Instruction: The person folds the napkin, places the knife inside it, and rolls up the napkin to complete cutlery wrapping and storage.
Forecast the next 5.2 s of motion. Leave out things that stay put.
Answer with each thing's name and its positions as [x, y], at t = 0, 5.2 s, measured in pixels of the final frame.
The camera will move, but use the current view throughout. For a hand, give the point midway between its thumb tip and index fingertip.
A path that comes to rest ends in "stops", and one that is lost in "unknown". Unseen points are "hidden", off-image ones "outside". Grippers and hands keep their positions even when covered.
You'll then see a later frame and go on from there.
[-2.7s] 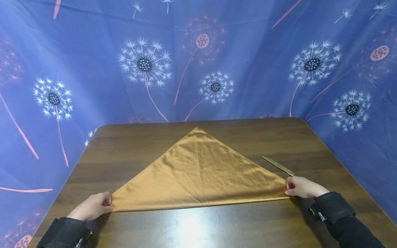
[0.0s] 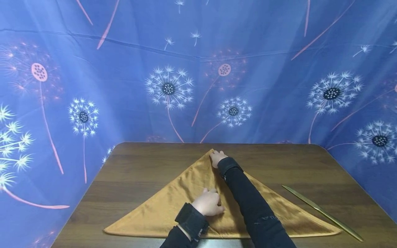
gold table knife: [318, 209] [225, 223]
left hand: [225, 213] [110, 235]
right hand: [216, 160] [235, 226]

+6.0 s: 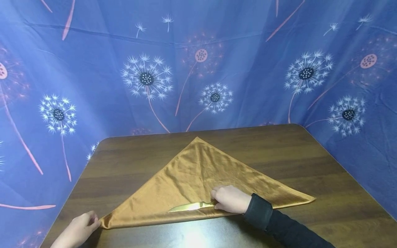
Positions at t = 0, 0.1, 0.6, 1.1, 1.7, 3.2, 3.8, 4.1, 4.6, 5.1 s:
gold satin napkin: [200, 189] [200, 189] [203, 188] [206, 182] [207, 180] [208, 182] stops
gold table knife: [207, 205] [230, 201] stops
right hand: [218, 206] [217, 203] [196, 181] [188, 183] [218, 187] [212, 219] [208, 222] stops

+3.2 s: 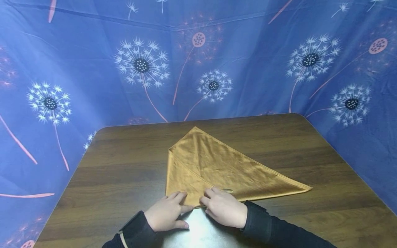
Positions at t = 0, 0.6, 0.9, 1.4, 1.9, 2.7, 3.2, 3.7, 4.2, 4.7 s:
left hand: [194, 220] [173, 183] [172, 174] [173, 172] unknown
right hand: [208, 210] [205, 212] [205, 212] [206, 211] [205, 211] [226, 205] [281, 177] [312, 187] [311, 187] [302, 170]

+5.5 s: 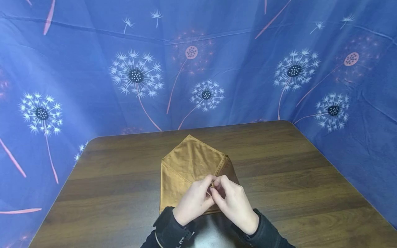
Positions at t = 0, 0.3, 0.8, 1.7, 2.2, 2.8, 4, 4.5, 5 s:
left hand: [222, 190] [213, 194] [185, 208] [161, 219] [169, 216] [176, 213] [169, 213] [166, 208] [166, 204]
right hand: [218, 189] [218, 196] [231, 201] [232, 205] [228, 206] [224, 208] [225, 202] [229, 197] [225, 193]

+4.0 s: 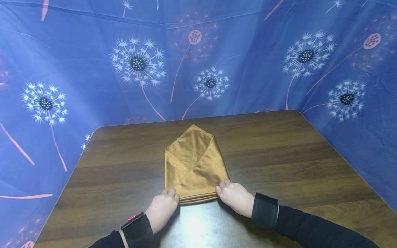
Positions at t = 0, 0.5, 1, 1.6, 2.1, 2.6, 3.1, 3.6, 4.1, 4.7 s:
gold satin napkin: [195, 168] [194, 165] [194, 165] [194, 165] [195, 163] [194, 161] [194, 161] [194, 161] [194, 158] [193, 157]
left hand: [173, 203] [169, 199] [170, 194] [172, 199] [170, 195] [172, 191] [173, 187] [175, 192] [174, 186] [173, 180]
right hand: [229, 194] [232, 188] [229, 185] [230, 190] [229, 188] [226, 183] [226, 179] [224, 184] [224, 178] [221, 170]

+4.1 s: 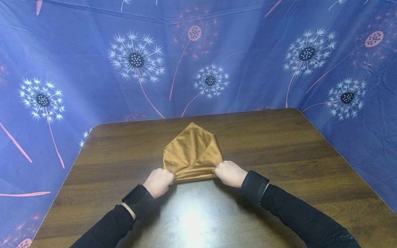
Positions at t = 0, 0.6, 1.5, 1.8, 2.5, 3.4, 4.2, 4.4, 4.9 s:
left hand: [173, 185] [172, 178] [182, 172] [191, 172] [190, 168] [194, 165] [195, 166] [196, 166] [193, 165]
right hand: [223, 176] [220, 169] [212, 171] [212, 171] [206, 166] stops

